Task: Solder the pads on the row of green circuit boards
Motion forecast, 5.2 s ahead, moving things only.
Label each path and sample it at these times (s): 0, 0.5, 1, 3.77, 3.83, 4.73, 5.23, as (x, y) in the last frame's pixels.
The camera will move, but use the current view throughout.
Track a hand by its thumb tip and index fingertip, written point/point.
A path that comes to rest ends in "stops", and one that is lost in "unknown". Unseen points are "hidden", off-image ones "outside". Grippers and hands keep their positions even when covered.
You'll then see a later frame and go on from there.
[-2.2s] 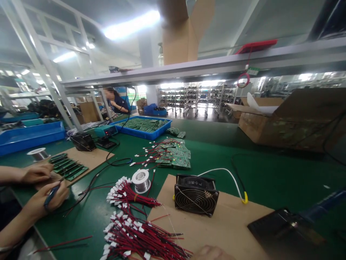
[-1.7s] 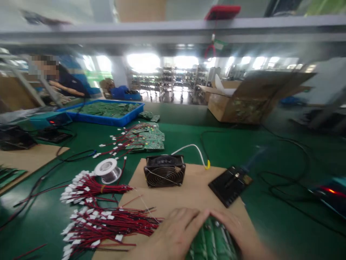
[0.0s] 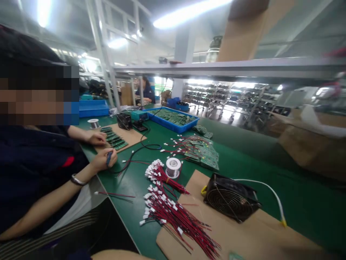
strand of solder wire: (202, 216) (200, 215) (198, 214) (206, 196) (206, 195) (212, 190) outside

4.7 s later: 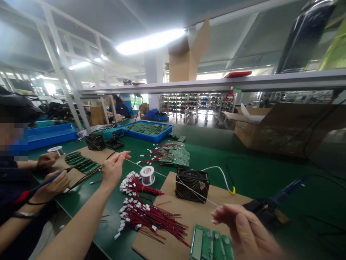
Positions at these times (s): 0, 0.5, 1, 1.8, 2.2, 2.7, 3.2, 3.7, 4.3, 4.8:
blue soldering iron: (281, 196) (281, 196) (281, 196) (276, 256) outside outside outside outside (271, 254) (272, 253)
strand of solder wire: (169, 179) (219, 240) (207, 233) (193, 225) (195, 227) (196, 228) (196, 228) (196, 226) (198, 230) (198, 229)
left hand: (126, 151)/(129, 153) (204, 245)/(215, 234) unknown
right hand: (237, 216)/(222, 209) (225, 240)/(221, 248) (285, 192)/(294, 199) (277, 249)/outside (273, 252)/outside (273, 253)/outside (268, 247)/outside (272, 248)/outside (266, 239)/(270, 259) (268, 238)/(273, 258)

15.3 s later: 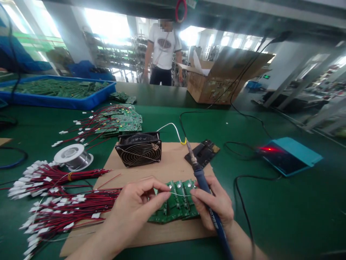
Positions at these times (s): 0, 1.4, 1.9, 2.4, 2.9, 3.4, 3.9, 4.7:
blue soldering iron: hidden (210, 183) (212, 183) (211, 184) (211, 185) (212, 184) (211, 184) (218, 185)
strand of solder wire: (177, 194) (142, 191) (143, 190) (144, 190) (144, 189) (144, 188) (144, 188) (143, 185)
left hand: (169, 190)/(170, 194) (139, 188)/(134, 194) (140, 187)/(134, 193) (142, 187)/(135, 194) (143, 188)/(136, 194) (143, 185)/(136, 192) (144, 186)/(137, 193) (139, 181)/(133, 190)

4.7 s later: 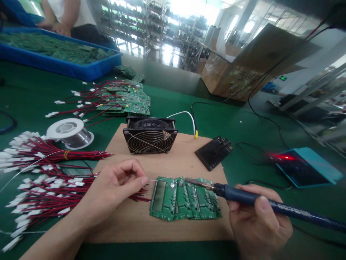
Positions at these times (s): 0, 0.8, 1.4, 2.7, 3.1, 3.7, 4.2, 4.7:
blue soldering iron: (250, 199) (247, 218) (242, 216) (243, 210) (242, 210) (243, 209) (242, 209) (240, 208)
strand of solder wire: (152, 180) (154, 211) (158, 208) (160, 205) (162, 205) stops
left hand: (149, 175)/(140, 183) (146, 209)/(148, 220) (150, 208)/(151, 218) (152, 206)/(155, 215) (154, 205)/(158, 214) (154, 208)/(159, 216) stops
right hand: (254, 192)/(244, 189) (259, 215)/(244, 209) (253, 211)/(239, 206) (254, 204)/(239, 201) (251, 203)/(237, 199) (252, 202)/(238, 200) (253, 203)/(237, 200) (250, 202)/(235, 199)

